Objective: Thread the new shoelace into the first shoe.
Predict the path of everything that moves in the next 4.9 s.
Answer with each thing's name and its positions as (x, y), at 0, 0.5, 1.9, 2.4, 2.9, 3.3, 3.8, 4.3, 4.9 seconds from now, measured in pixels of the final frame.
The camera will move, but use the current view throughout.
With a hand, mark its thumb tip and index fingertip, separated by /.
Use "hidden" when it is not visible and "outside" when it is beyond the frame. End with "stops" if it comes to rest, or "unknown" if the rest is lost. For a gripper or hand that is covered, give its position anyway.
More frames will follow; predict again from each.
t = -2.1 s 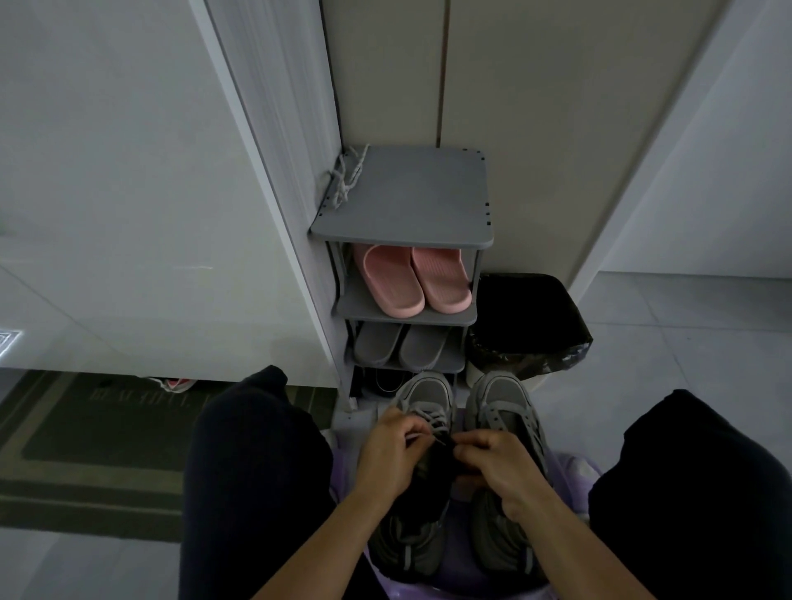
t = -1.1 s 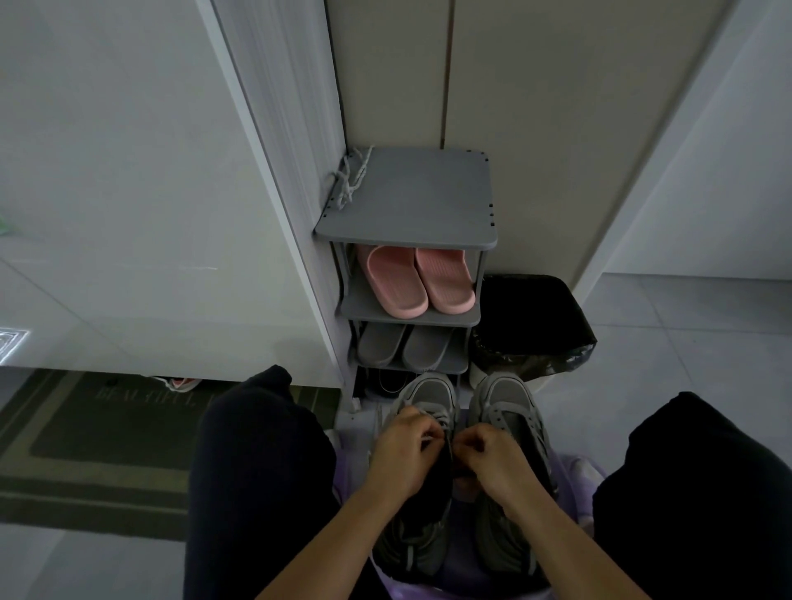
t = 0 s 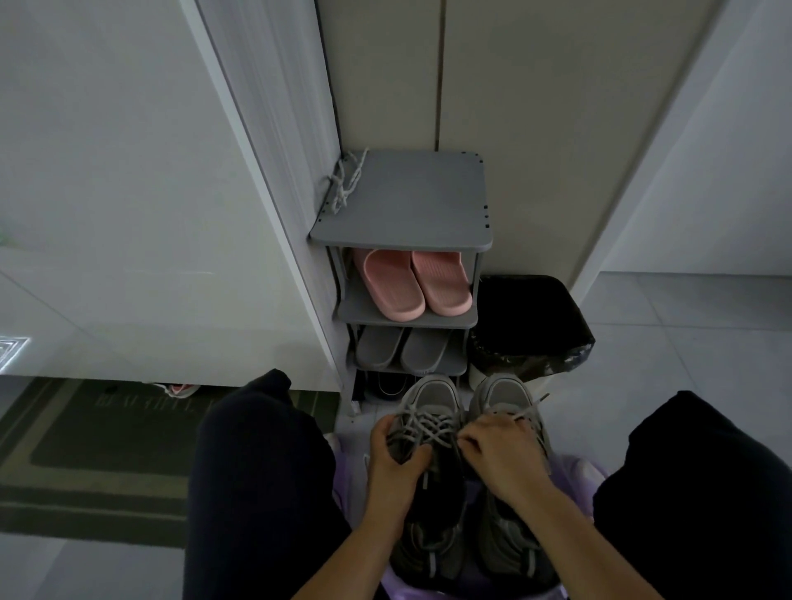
grey-white shoelace: (436, 427) (440, 426) (454, 428) (444, 426) (448, 422) (453, 409) (435, 426) (427, 425) (424, 424)
left hand: (426, 444)/(404, 415) (421, 438)/(402, 423) (428, 408)/(423, 373) (399, 420)/(404, 421) (441, 408)/(437, 361) (412, 384)/(421, 384) (434, 425)/(421, 418) (410, 459)/(416, 448) (408, 455)/(412, 439)
right hand: (461, 428)/(459, 425) (507, 412)/(505, 399) (503, 378)/(507, 387) (463, 414)/(471, 434) (450, 377)/(441, 374) (523, 369)/(513, 365) (442, 423)/(447, 424) (418, 440)/(421, 437) (416, 438)/(421, 437)

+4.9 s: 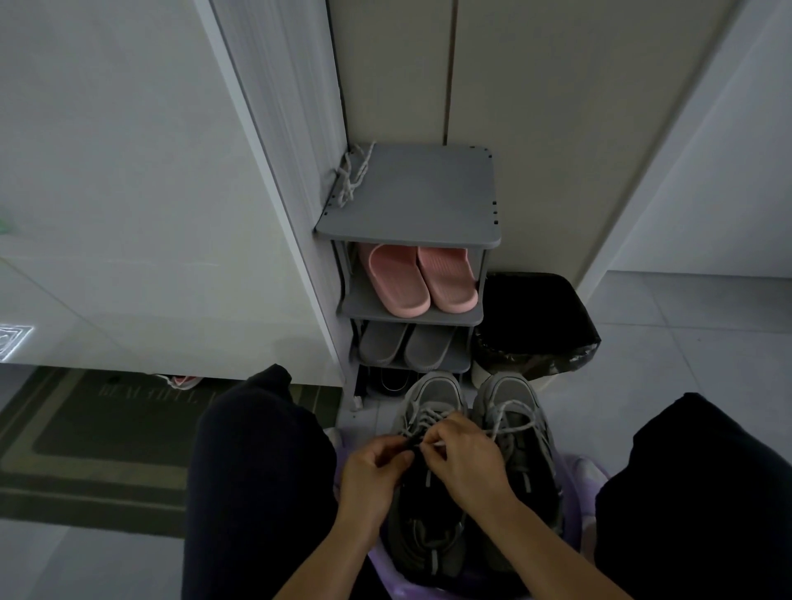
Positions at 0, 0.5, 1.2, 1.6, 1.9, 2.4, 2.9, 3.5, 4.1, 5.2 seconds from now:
grey-white shoelace: (428, 422) (426, 420) (411, 433) (429, 427) (418, 433) (438, 426) (430, 417) (433, 415) (436, 426) (440, 426)
left hand: (411, 452)/(415, 436) (406, 441)/(411, 443) (329, 353)/(335, 364) (405, 426)/(400, 439) (357, 421)/(354, 427) (443, 411)/(439, 407) (387, 397)/(393, 394) (390, 411)/(387, 397) (433, 435)/(437, 384) (449, 443)/(448, 445)
right hand: (419, 436)/(425, 434) (417, 444)/(420, 440) (447, 456)/(486, 432) (454, 455)/(463, 431) (455, 449)/(459, 432) (458, 429)/(460, 408) (466, 412)/(474, 417) (483, 398)/(476, 409) (454, 414)/(456, 425) (465, 457)/(463, 453)

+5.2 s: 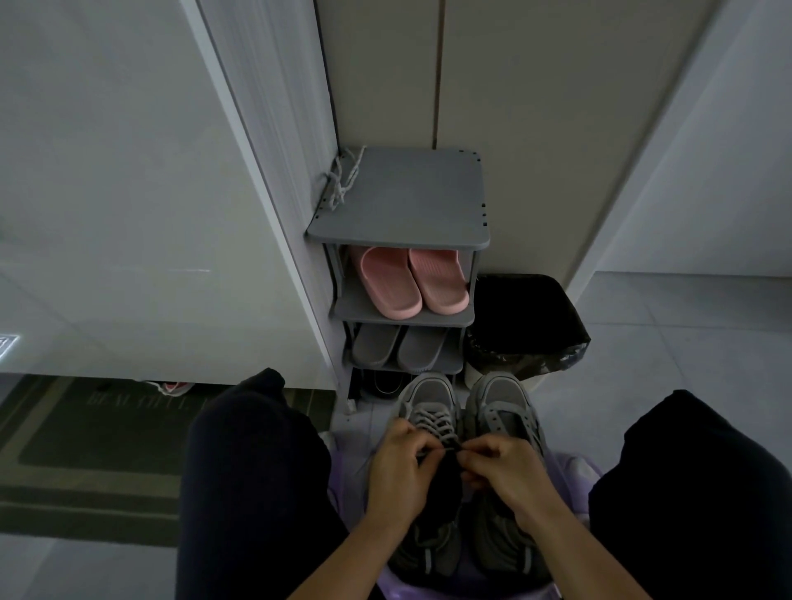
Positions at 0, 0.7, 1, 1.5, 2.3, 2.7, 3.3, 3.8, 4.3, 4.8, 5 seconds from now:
grey sneaker: (433, 482) (434, 482) (431, 479) (431, 479) (428, 477) (428, 479) (430, 478) (430, 471) (427, 408) (446, 386) (452, 386)
grey-white shoelace: (433, 426) (438, 429) (432, 434) (444, 435) (434, 429) (436, 431) (433, 430) (429, 433) (421, 398) (447, 380) (456, 376)
left hand: (442, 443)/(442, 444) (448, 462)/(438, 407) (450, 481)/(402, 413) (446, 471)/(399, 415) (389, 423)/(399, 444) (397, 416)/(411, 434) (418, 427)/(414, 433) (444, 464)/(425, 433) (427, 435)/(396, 384) (439, 415)/(426, 354) (447, 415)/(431, 358)
right hand: (458, 456)/(456, 452) (464, 445)/(461, 454) (546, 385)/(539, 393) (567, 384)/(566, 398) (483, 421)/(496, 436) (500, 424)/(503, 416) (462, 450)/(467, 444) (440, 457)/(463, 445) (433, 448)/(455, 389) (442, 423)/(473, 358) (444, 415)/(474, 352)

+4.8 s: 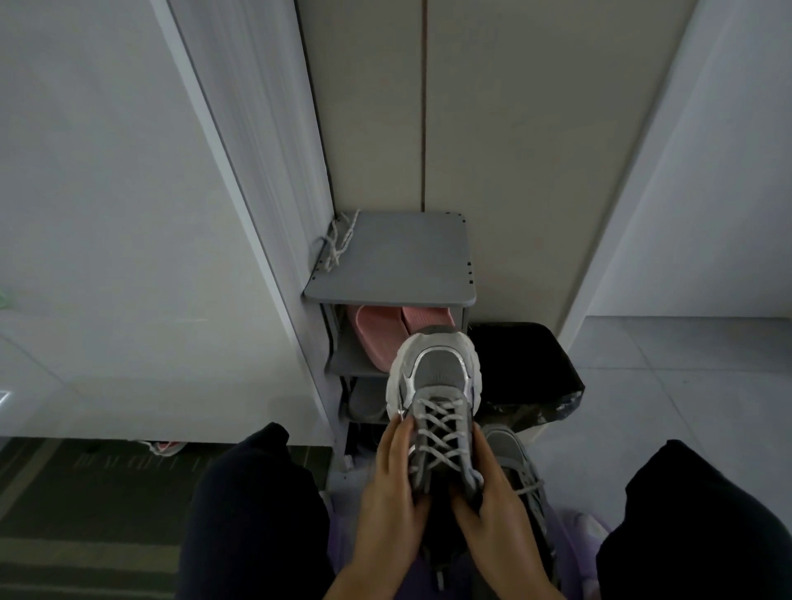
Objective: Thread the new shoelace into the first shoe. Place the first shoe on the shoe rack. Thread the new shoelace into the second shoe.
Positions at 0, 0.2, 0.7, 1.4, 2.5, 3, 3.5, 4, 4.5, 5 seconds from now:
grey sneaker: (439, 443) (445, 443) (438, 429) (414, 245) (376, 231) stops
grey sneaker: (523, 507) (523, 507) (523, 507) (523, 507) (523, 507) (523, 507) (518, 515) (473, 525) (474, 531) (474, 531)
grey-white shoelace: (441, 435) (450, 431) (439, 407) (411, 186) (406, 212) (405, 227) (404, 242) stops
grey-white shoelace: (335, 244) (335, 244) (335, 244) (335, 244) (339, 158) (461, 138) (518, 410) (445, 449) (455, 442) (476, 436)
left hand: (433, 474)/(417, 412) (440, 474)/(423, 415) (435, 449)/(414, 393) (404, 197)/(401, 205) (329, 145)/(332, 129) (419, 122)/(424, 94) (476, 392)/(482, 379) (432, 432)/(436, 424) (459, 432)/(471, 431) (397, 450)/(400, 449)
right hand: (436, 482)/(464, 414) (438, 474)/(465, 408) (454, 456)/(468, 396) (416, 195)/(423, 205) (389, 211)/(381, 223) (429, 207)/(395, 212) (496, 505)/(514, 465) (486, 498)/(487, 489) (465, 436)/(462, 423) (563, 405)/(551, 416)

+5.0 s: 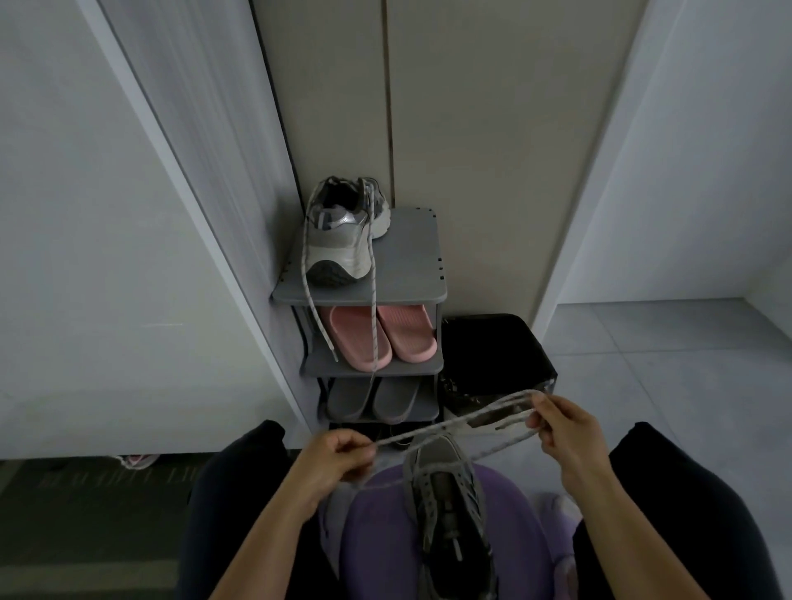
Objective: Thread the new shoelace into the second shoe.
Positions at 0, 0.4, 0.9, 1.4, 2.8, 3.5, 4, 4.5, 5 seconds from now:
grey-white shoelace: (452, 430) (435, 445) (457, 445) (458, 443) (464, 468) (457, 465) (457, 473) (457, 456) (436, 448)
left hand: (374, 450)/(377, 449) (430, 427)/(439, 429) (446, 436)/(437, 442) (442, 439)/(447, 440) (449, 476)/(449, 468) (442, 471)/(456, 458) (458, 471)/(465, 466) (451, 512)/(447, 494) (432, 437)/(424, 439)
right hand: (534, 395)/(524, 406) (455, 445)/(452, 412) (449, 450)/(444, 420) (448, 447)/(450, 442) (470, 461)/(466, 460) (465, 466)/(462, 466) (463, 481)/(455, 478) (467, 479)/(469, 469) (436, 456)/(428, 440)

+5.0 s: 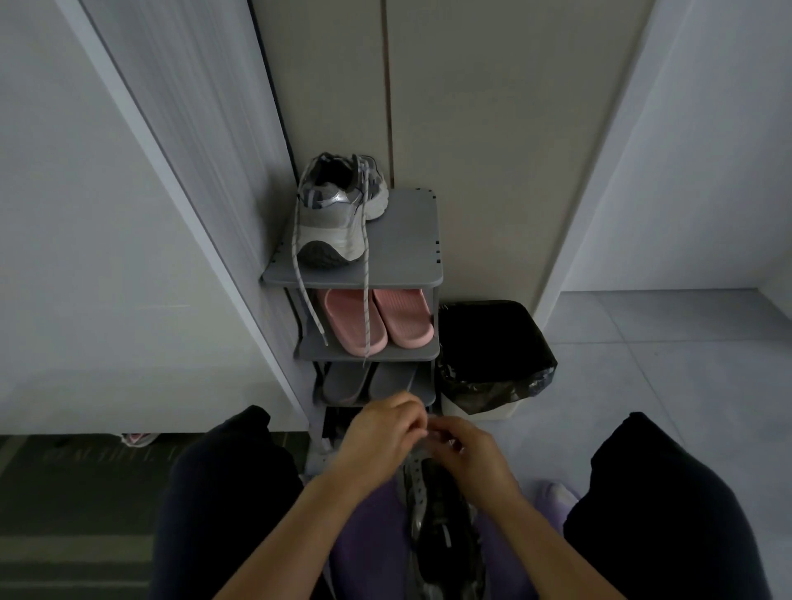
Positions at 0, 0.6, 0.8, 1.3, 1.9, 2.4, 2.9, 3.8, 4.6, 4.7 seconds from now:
grey-white shoelace: (427, 435) (430, 456) (427, 455) (425, 454) (418, 456) (397, 457) (414, 435) (412, 460) (389, 438) (405, 447)
left hand: (422, 425)/(415, 427) (421, 474)/(422, 461) (404, 474)/(424, 453) (409, 473)/(418, 449) (413, 458)/(417, 455) (313, 382)/(316, 384) (396, 447)/(404, 453) (402, 456)/(392, 464) (383, 423)/(379, 429) (387, 439)/(393, 443)
right hand: (427, 444)/(419, 427) (431, 446)/(433, 445) (426, 447)/(426, 448) (424, 449)/(423, 449) (423, 460)/(421, 461) (420, 472)/(439, 452) (435, 477)/(449, 457) (430, 475)/(443, 483) (445, 454)/(439, 449) (442, 452)/(442, 448)

